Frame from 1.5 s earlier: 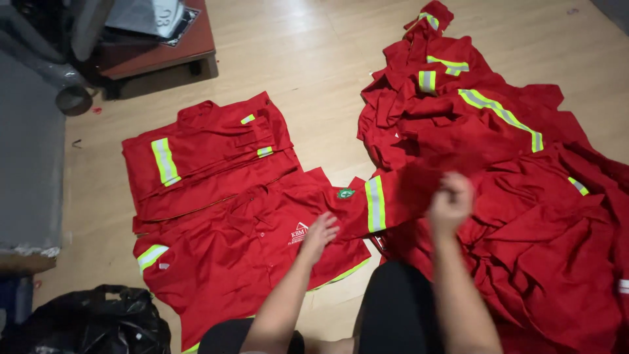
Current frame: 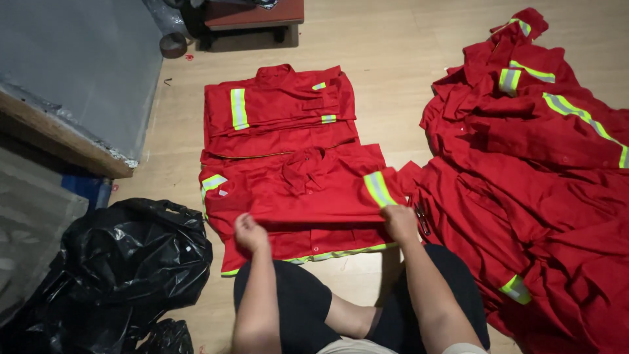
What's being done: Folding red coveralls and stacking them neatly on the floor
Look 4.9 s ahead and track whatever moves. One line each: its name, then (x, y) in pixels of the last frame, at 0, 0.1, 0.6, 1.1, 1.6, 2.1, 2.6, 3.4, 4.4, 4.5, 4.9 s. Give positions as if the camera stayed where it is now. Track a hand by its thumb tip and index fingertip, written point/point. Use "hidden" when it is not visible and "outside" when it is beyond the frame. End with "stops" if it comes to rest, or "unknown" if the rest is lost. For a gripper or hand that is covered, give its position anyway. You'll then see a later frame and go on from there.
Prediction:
left hand: (248, 217)/(246, 213) (230, 231)/(226, 227) (236, 219)/(230, 221) (231, 204)/(230, 200) (231, 221)/(230, 222) (256, 198)/(253, 220) (243, 219)/(241, 218) (244, 224)/(248, 232) (276, 205)/(275, 211) (267, 205)/(268, 212) (265, 205)/(263, 214)
right hand: (383, 217)/(384, 215) (371, 228)/(374, 222) (388, 212)/(384, 206) (418, 199)/(413, 188) (379, 198)/(383, 183) (340, 194)/(351, 173) (347, 205)/(359, 186) (370, 171)/(359, 163) (360, 188)/(364, 171) (357, 198)/(364, 179) (366, 203)/(382, 177)

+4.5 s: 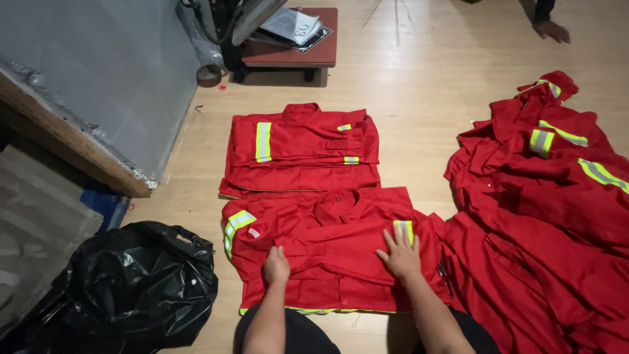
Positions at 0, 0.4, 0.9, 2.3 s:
right hand: (376, 250)/(384, 230) (385, 256)/(403, 230) (359, 264)/(370, 241) (360, 265)/(372, 242)

